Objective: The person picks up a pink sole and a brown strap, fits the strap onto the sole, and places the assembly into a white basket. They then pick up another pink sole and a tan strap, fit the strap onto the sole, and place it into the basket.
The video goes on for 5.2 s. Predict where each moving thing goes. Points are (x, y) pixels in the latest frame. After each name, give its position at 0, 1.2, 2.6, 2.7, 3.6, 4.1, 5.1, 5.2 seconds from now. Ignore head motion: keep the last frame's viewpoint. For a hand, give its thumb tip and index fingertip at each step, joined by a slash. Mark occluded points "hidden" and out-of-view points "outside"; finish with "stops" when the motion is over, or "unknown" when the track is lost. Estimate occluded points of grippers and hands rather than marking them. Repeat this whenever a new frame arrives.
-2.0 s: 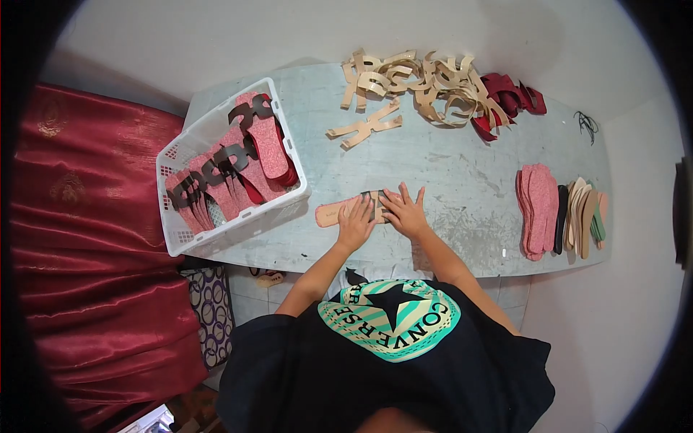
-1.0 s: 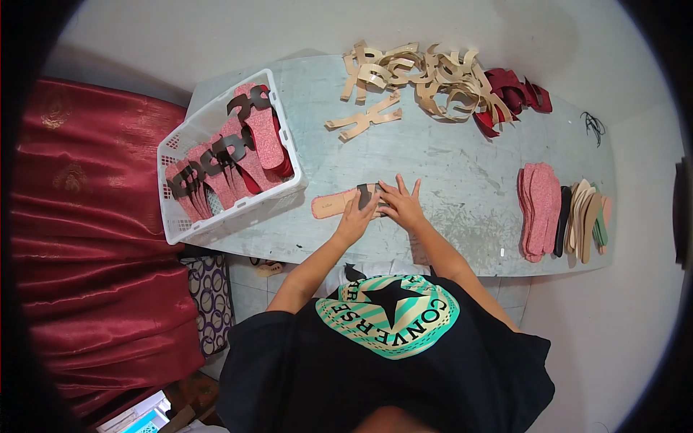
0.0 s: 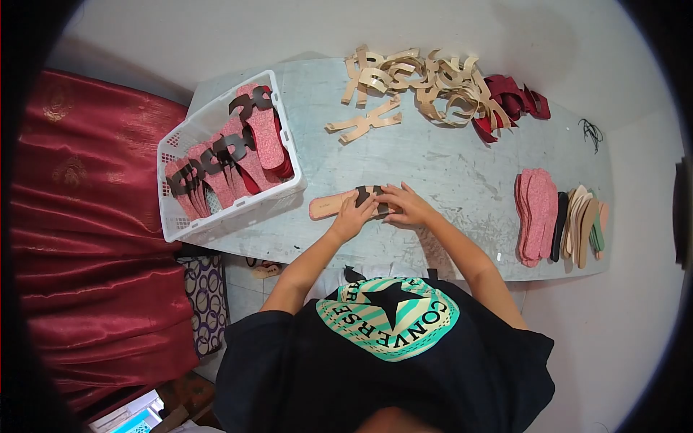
pink sole with brown strap: (355, 202) (355, 199) (351, 219) (346, 222) (292, 238) (245, 202) (218, 158) (221, 155)
left hand: (368, 216)/(377, 201) (365, 213)/(376, 200) (356, 209)/(356, 206) (356, 217)/(355, 209) (292, 230)/(290, 204) (239, 179)/(231, 167) (206, 139)/(199, 136) (210, 136)/(203, 133)
right hand: (387, 217)/(379, 195) (396, 206)/(379, 209) (380, 214)/(370, 205) (378, 216)/(367, 207) (308, 204)/(301, 207) (259, 144)/(253, 151) (216, 122)/(217, 109) (220, 120)/(221, 106)

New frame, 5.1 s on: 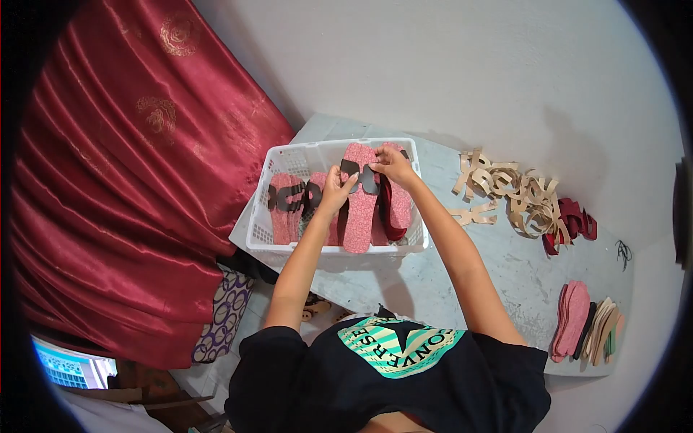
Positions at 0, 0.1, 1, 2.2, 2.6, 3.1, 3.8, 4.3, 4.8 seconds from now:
left hand: (357, 175)/(350, 169) (360, 174)/(352, 168) (361, 182)/(353, 181) (363, 184)/(351, 183) (368, 190)/(349, 187) (368, 182)/(348, 187) (491, 290)/(481, 285) (528, 345)/(523, 342) (534, 337)/(531, 340)
right hand: (369, 165)/(371, 152) (369, 164)/(373, 152) (370, 226)/(369, 220) (364, 234)/(361, 223) (367, 235)/(363, 223) (384, 229)/(381, 222) (497, 299)/(498, 291) (529, 357)/(529, 357) (558, 349)/(553, 351)

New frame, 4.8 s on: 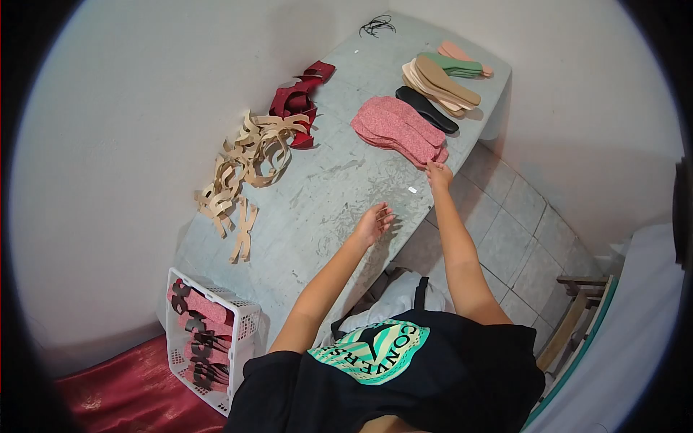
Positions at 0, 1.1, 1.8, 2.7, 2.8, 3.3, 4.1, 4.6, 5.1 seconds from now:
pink sole: (403, 128) (350, 194) (267, 259) (248, 265) (249, 265) (259, 263) (239, 271) (235, 274) (234, 275)
tan strap: (244, 231) (244, 231) (244, 231) (244, 231) (243, 234) (223, 231) (247, 241) stops
left hand: (382, 203)/(387, 205) (348, 196)/(356, 195) (284, 249)/(281, 241) (257, 270)/(249, 261) (255, 270)/(246, 260) (207, 256)/(203, 248) (219, 263)/(218, 260) stops
right hand: (427, 158)/(428, 164) (378, 220)/(375, 222) (328, 277)/(324, 274) (298, 263)/(296, 261) (300, 263)/(298, 261) (306, 259)/(304, 257) (298, 270)/(293, 265) stops

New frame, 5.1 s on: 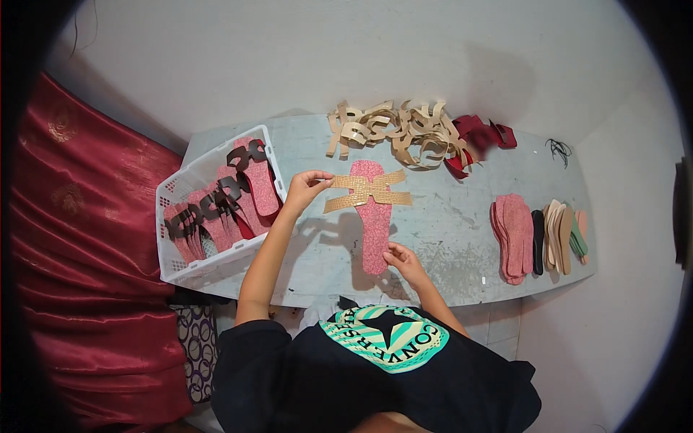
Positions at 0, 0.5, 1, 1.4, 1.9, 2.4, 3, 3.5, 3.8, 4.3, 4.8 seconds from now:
pink sole: (374, 216) (374, 217) (371, 219) (370, 219) (371, 223) (370, 229) (368, 251) stops
tan strap: (368, 189) (369, 190) (368, 193) (370, 194) (370, 201) (360, 224) (363, 237) (357, 246) stops
left hand: (330, 182)/(330, 177) (328, 178)/(326, 170) (375, 189)/(325, 179) (368, 191)/(338, 183) (356, 201)/(341, 194) (329, 208)/(358, 213) (334, 229)/(348, 229) (330, 248)/(331, 238) (338, 249)/(346, 239) (325, 245)/(345, 246) (326, 241)/(346, 247)
right hand: (385, 255)/(380, 245) (384, 255)/(379, 244) (381, 255)/(378, 245) (381, 256)/(378, 244) (402, 259)/(392, 245) (403, 267)/(393, 250) (393, 279)/(387, 262) (392, 279)/(386, 263) (392, 279)/(387, 264) (385, 279)/(381, 264) (335, 278)/(327, 270)

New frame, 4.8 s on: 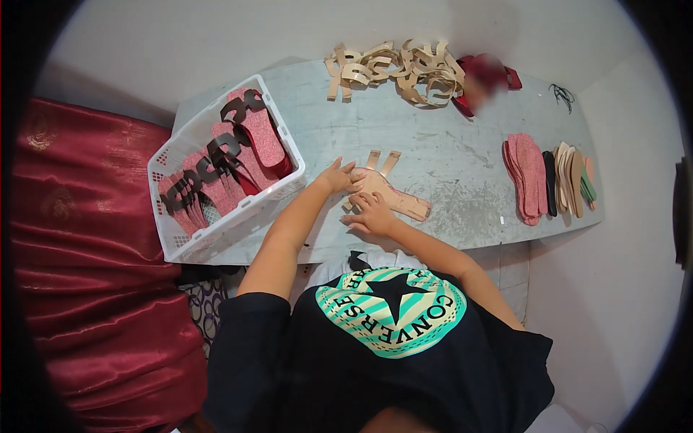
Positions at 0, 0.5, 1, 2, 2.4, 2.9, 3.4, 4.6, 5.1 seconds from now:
left hand: (338, 188)/(360, 193) (336, 193)/(359, 192) (357, 201)/(354, 195) (362, 188)/(363, 183) (360, 188)/(362, 177) (362, 192)/(362, 184) (359, 199)/(363, 185) stops
right hand: (353, 226)/(344, 217) (359, 205)/(352, 198) (365, 196)/(362, 191) (374, 200)/(368, 178) (374, 199)/(368, 178) (374, 199)/(368, 180) (380, 150)/(379, 142) (369, 172)/(370, 173) (366, 182)/(369, 181)

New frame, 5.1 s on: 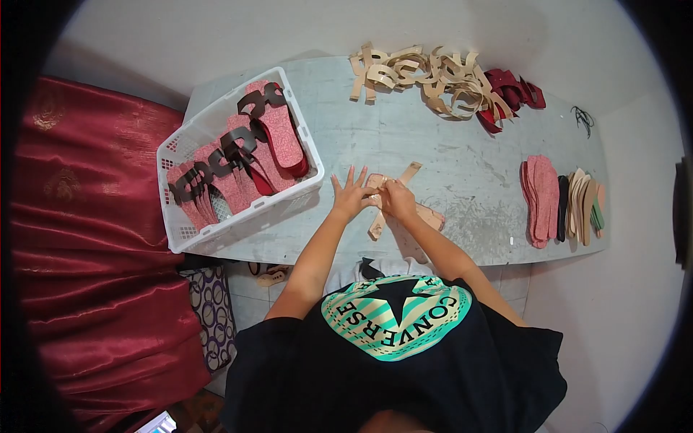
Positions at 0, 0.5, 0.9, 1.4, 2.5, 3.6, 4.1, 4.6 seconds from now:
left hand: (375, 206)/(375, 194) (375, 206)/(376, 191) (377, 204)/(376, 190) (377, 205)/(373, 186) (377, 204)/(386, 184) unknown
right hand: (384, 191)/(386, 190) (384, 195)/(384, 184) (383, 199)/(383, 188) (382, 206)/(381, 191) (406, 192)/(407, 176) (394, 200)/(395, 198) (388, 206)/(392, 204) (387, 208)/(389, 206)

